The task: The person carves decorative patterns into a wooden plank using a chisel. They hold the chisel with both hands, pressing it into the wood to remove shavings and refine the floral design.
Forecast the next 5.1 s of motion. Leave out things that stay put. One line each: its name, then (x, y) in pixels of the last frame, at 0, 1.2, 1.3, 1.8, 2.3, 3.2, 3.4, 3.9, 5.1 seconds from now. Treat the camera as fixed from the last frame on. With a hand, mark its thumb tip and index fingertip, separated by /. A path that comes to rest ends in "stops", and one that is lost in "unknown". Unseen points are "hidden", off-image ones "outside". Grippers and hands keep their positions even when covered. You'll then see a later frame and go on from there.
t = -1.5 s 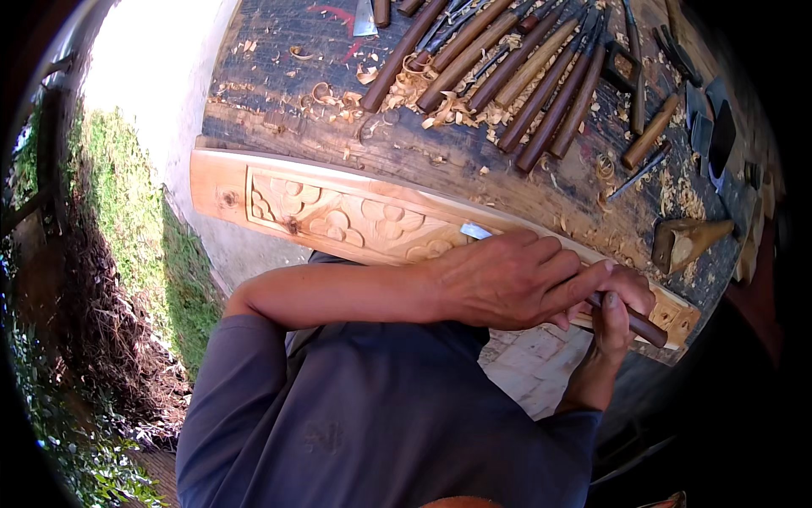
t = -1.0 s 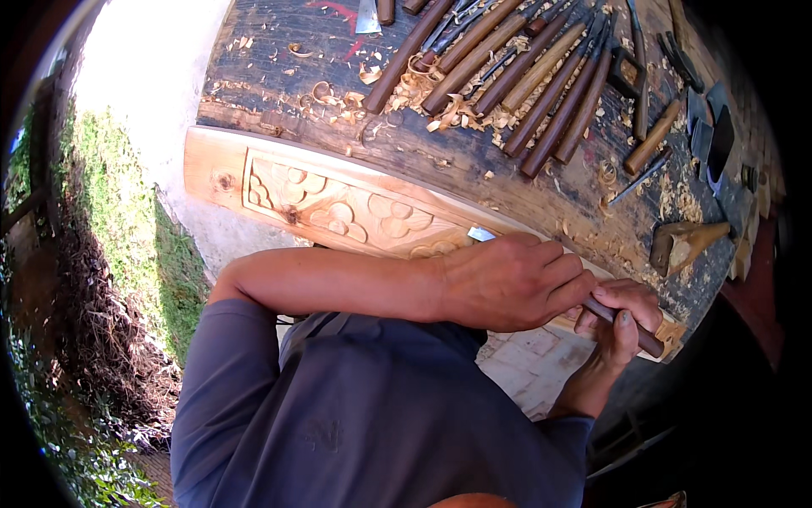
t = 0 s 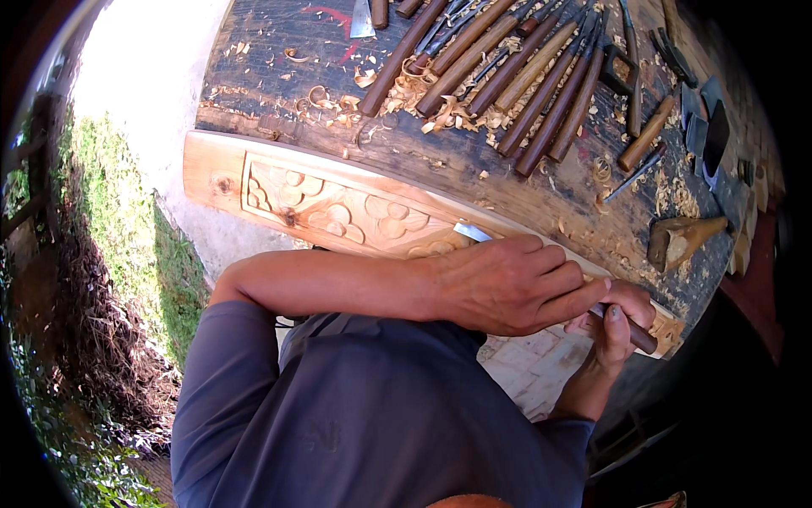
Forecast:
flat chisel with dark wooden handle: (562, 288) (709, 158) (700, 145) (565, 305) (425, 319) (384, 294) (383, 296) (375, 301) (380, 294)
carved wooden plank: (441, 234) (459, 247) (458, 242) (480, 244) (501, 264) stops
left hand: (550, 311)/(596, 282) (405, 286)/(429, 192) (388, 279)/(414, 182) (397, 263)/(430, 188) (349, 350)/(452, 250) (291, 316)/(433, 244) (291, 331)/(431, 245) (294, 348)/(421, 251) (310, 337)/(424, 244)
right hand: (613, 313)/(588, 293) (710, 154)/(705, 144) (697, 135)/(694, 130) (577, 282)/(604, 292) (389, 311)/(407, 296) (303, 338)/(361, 303) (297, 339)/(360, 304) (292, 350)/(355, 308) (298, 332)/(361, 298)

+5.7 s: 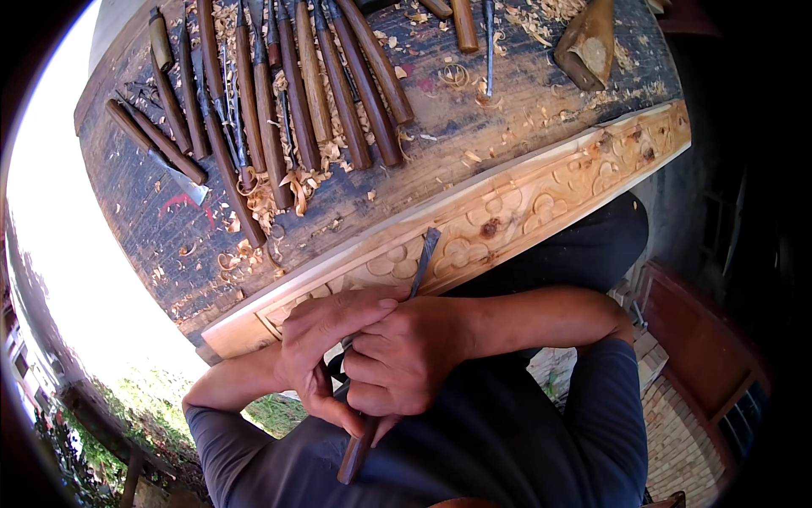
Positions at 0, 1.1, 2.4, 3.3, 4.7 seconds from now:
left hand: (367, 435)/(380, 304) (367, 425)/(383, 294) (354, 302)/(401, 265) (366, 425)/(393, 281) unknown
right hand: (359, 424)/(385, 373) (360, 417)/(380, 365) (374, 418)/(391, 366) (367, 415)/(374, 360) (360, 401)/(373, 362)

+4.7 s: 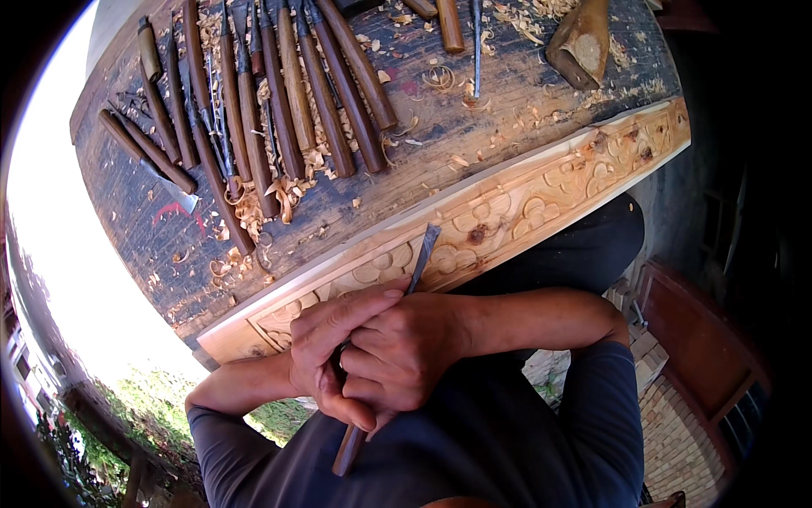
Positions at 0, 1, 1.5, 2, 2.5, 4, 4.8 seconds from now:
flat chisel with dark wooden handle: (386, 352) (396, 345) (407, 339) (405, 339) (458, 322) (547, 288) (507, 333)
right hand: (347, 406)/(360, 368) (362, 414)/(372, 360) (368, 412)/(381, 357) (370, 368)/(385, 354) (398, 330)/(446, 320) (558, 294)/(539, 268) (522, 352)/(509, 321)

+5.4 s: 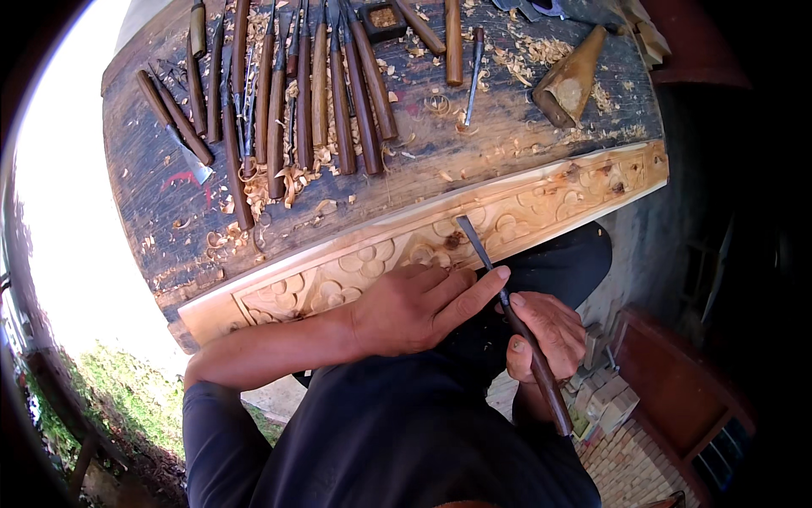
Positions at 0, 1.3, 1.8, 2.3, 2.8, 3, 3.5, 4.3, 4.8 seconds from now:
flat chisel with dark wooden handle: (515, 321) (483, 56) (397, 319) (346, 328) (343, 336) (342, 336) (343, 336) (350, 333) (353, 330)
left hand: (457, 304)/(501, 268) (447, 299)/(463, 279) (326, 294)/(364, 257) (326, 344)/(369, 269) (319, 365)/(357, 278) (322, 363)/(357, 278) (319, 366)/(357, 279) (344, 349)/(368, 275) (349, 348)/(375, 272)
right hand: (506, 331)/(516, 296) (444, 42)/(440, 29) (342, 355)/(377, 321) (321, 414)/(339, 360) (327, 425)/(330, 363) (328, 426)/(331, 361) (324, 428)/(321, 354) (326, 418)/(337, 359) (331, 410)/(338, 355)

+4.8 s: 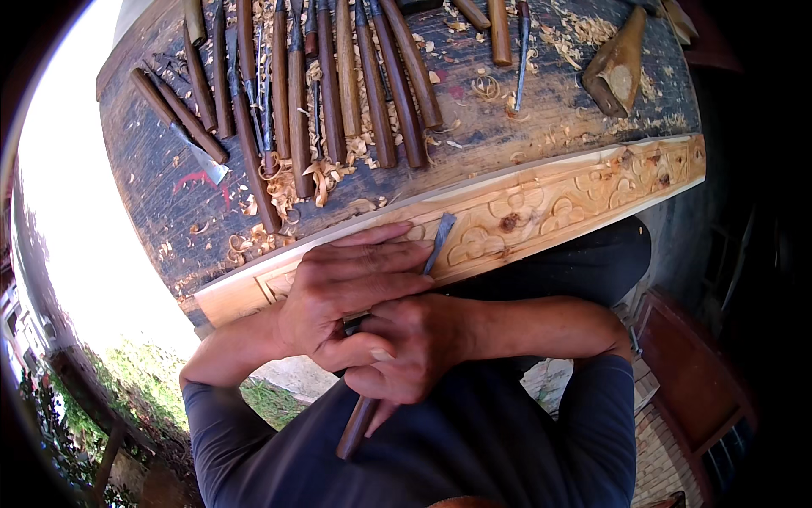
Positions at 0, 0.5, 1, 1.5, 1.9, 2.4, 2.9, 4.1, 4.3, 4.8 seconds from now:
flat chisel with dark wooden handle: (396, 338) (388, 347) (392, 340) (390, 349) (391, 346) (394, 344) (394, 343) (586, 269) (575, 256) (576, 252)
left hand: (396, 364)/(418, 276) (375, 395)/(398, 286) (384, 388)/(403, 282) (377, 395)/(399, 286) (390, 379)/(405, 284) (396, 368)/(405, 284) (394, 360)/(406, 284) (579, 330)/(615, 235) (572, 317)/(602, 222) (572, 313)/(604, 222)
right hand: (372, 416)/(379, 362) (369, 432)/(359, 361) (377, 427)/(359, 356) (370, 439)/(351, 358) (364, 429)/(389, 374) (364, 429)/(392, 373) (365, 423)/(388, 371) (610, 296)/(586, 250) (598, 274)/(579, 243) (597, 268)/(580, 244)

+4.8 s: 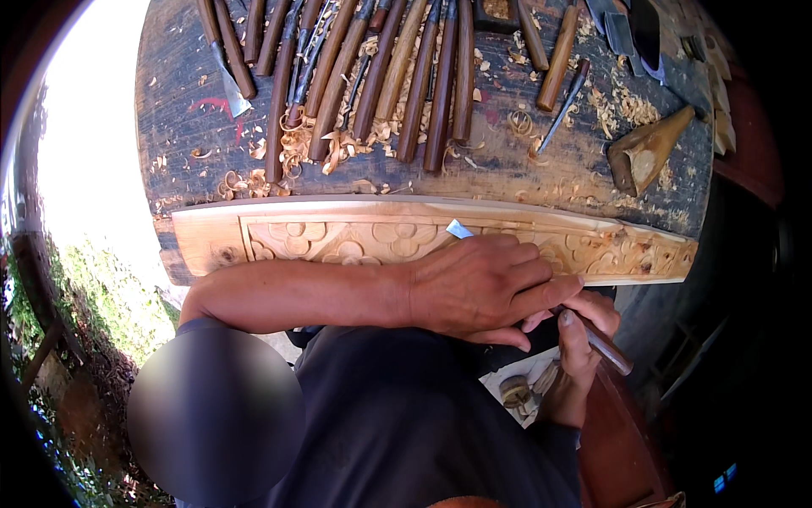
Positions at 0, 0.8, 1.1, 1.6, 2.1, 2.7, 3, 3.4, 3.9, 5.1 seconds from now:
flat chisel with dark wooden handle: (546, 297) (549, 293) (548, 292) (543, 293) (546, 288) (539, 281) (539, 280) (601, 302) (630, 118) (403, 328)
carved wooden plank: (467, 237) (467, 237) (467, 237) (467, 237) (467, 237) (467, 237) (467, 237) (462, 240) (465, 238) (531, 262)
left hand: (524, 350)/(580, 280) (526, 342)/(580, 275) (527, 333)/(579, 274) (528, 336)/(580, 278) (531, 337)/(581, 267) (529, 322)/(572, 261) (531, 320)/(575, 262) (533, 320)/(575, 295) (403, 285)/(418, 208) (400, 331)/(446, 276)
right hand: (560, 317)/(551, 291) (564, 308)/(552, 289) (559, 306)/(549, 289) (558, 316)/(549, 294) (559, 301)/(552, 290) (554, 293)/(543, 283) (549, 305)/(547, 285) (614, 323)/(617, 290) (600, 98)/(598, 66) (337, 369)/(371, 342)

